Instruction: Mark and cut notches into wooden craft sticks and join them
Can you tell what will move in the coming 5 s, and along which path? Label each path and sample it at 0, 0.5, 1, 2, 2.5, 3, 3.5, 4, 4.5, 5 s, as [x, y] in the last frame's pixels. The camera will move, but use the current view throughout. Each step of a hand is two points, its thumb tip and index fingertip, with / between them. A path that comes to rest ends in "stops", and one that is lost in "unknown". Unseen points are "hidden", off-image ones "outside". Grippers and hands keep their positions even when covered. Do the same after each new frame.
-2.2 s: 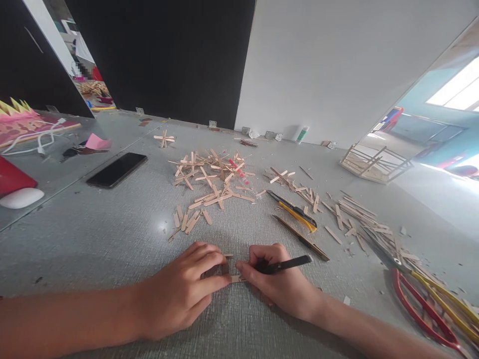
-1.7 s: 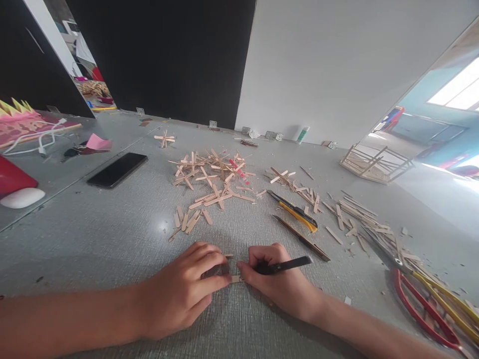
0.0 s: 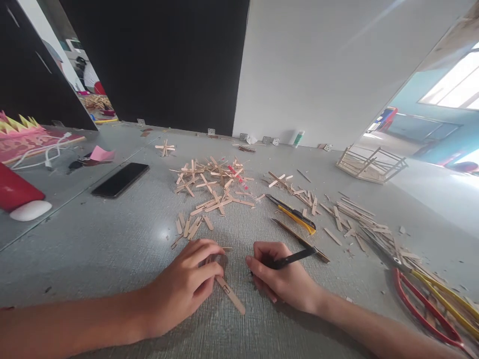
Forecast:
black pen: [287, 260] [290, 266] [281, 289] [279, 289] [279, 291] [279, 291] [285, 287] [291, 274] [299, 265] [291, 265]
wooden craft stick with pen marks: [228, 292] [225, 299] [232, 293] [230, 294] [231, 294] [231, 294] [227, 292] [236, 283] [240, 266] [239, 272]
left hand: [210, 268]/[223, 282] [225, 308]/[232, 296] [231, 315]/[237, 281] [232, 311]/[238, 278] [232, 312]/[238, 279] [231, 312]/[237, 279] [221, 285]/[234, 273] [216, 263]/[218, 274] [223, 267]/[228, 275] [228, 275]/[227, 282]
right hand: [241, 262]/[264, 272] [243, 268]/[257, 275] [234, 275]/[253, 301] [235, 280]/[253, 301] [234, 281]/[254, 301] [234, 281]/[254, 301] [238, 275]/[261, 295] [247, 254]/[259, 279] [260, 237]/[268, 261] [249, 245]/[256, 266]

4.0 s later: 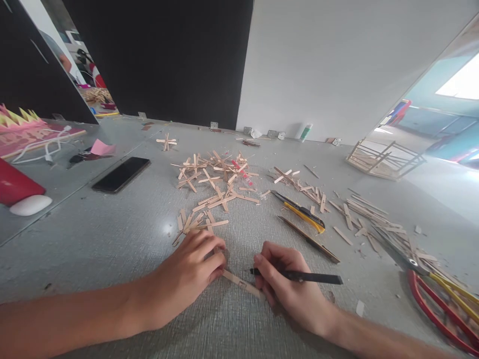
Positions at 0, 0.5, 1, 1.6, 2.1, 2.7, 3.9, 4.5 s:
black pen: [299, 276] [309, 267] [300, 267] [289, 276] stops
wooden craft stick with pen marks: [240, 283] [244, 266] [243, 272] [240, 282] stops
left hand: [219, 262]/[221, 274] [226, 266]/[231, 275] [231, 276]/[230, 283] [232, 277]/[228, 290] [210, 253]/[220, 255] [219, 271]/[234, 287] stops
right hand: [252, 254]/[264, 280] [266, 236]/[275, 262] [254, 245]/[261, 267] [239, 268]/[264, 289] stops

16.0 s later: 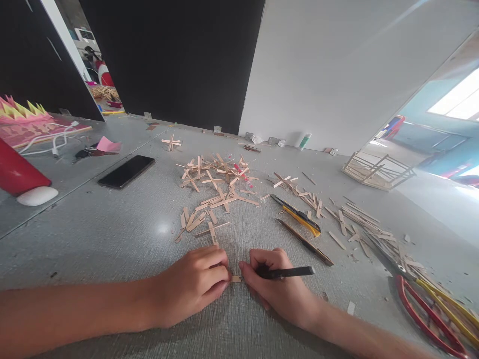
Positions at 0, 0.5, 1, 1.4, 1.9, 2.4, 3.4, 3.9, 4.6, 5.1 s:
black pen: [284, 272] [283, 272] [288, 259] [288, 260] [292, 260] [292, 263] [288, 270] [289, 273] [289, 274] [287, 278]
wooden craft stick with pen marks: [238, 278] [238, 279] [241, 280] [226, 303] [229, 304] [235, 299] [236, 292] [234, 292] [237, 290] [242, 282]
left hand: [225, 276]/[229, 289] [225, 275]/[230, 288] [227, 276]/[231, 289] [218, 268]/[234, 276] [225, 279]/[228, 291] [231, 279]/[229, 294] [232, 285]/[240, 274] [225, 286]/[239, 292] [216, 298]/[241, 307] [219, 300]/[244, 302]
right hand: [240, 264]/[262, 282] [239, 265]/[263, 282] [244, 251]/[262, 272] [245, 248]/[261, 271] [247, 250]/[264, 270] [251, 247]/[264, 268] [245, 267]/[261, 276] [242, 268]/[261, 278] [241, 273]/[261, 281] [242, 273]/[267, 285]

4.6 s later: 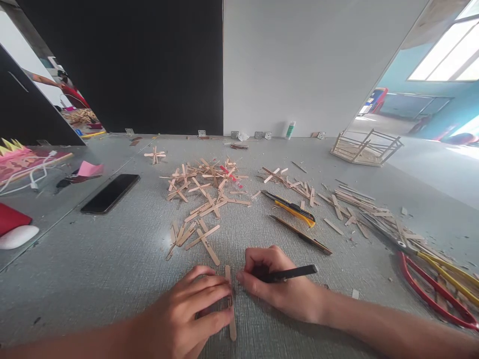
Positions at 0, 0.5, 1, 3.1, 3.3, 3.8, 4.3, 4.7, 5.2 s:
black pen: [284, 274] [283, 278] [282, 280] [255, 267] stops
wooden craft stick with pen marks: [231, 302] [237, 291] [237, 291] [238, 290] [237, 288] [236, 282] stops
yellow and black utility knife: [291, 207] [291, 207] [291, 207] [291, 207] [291, 207] [296, 189] [291, 200] [292, 200] [298, 227]
left hand: [210, 315]/[236, 320] [214, 316]/[241, 313] [212, 316]/[242, 313] [206, 314]/[244, 310] [202, 313]/[242, 308] [205, 306]/[243, 296] stops
right hand: [234, 282]/[256, 287] [235, 283]/[262, 290] [235, 282]/[261, 292] [289, 238]/[266, 241] [293, 208]/[294, 212] [295, 188]/[293, 182] [281, 195]/[295, 180] [277, 206]/[279, 207] [264, 217]/[259, 218]

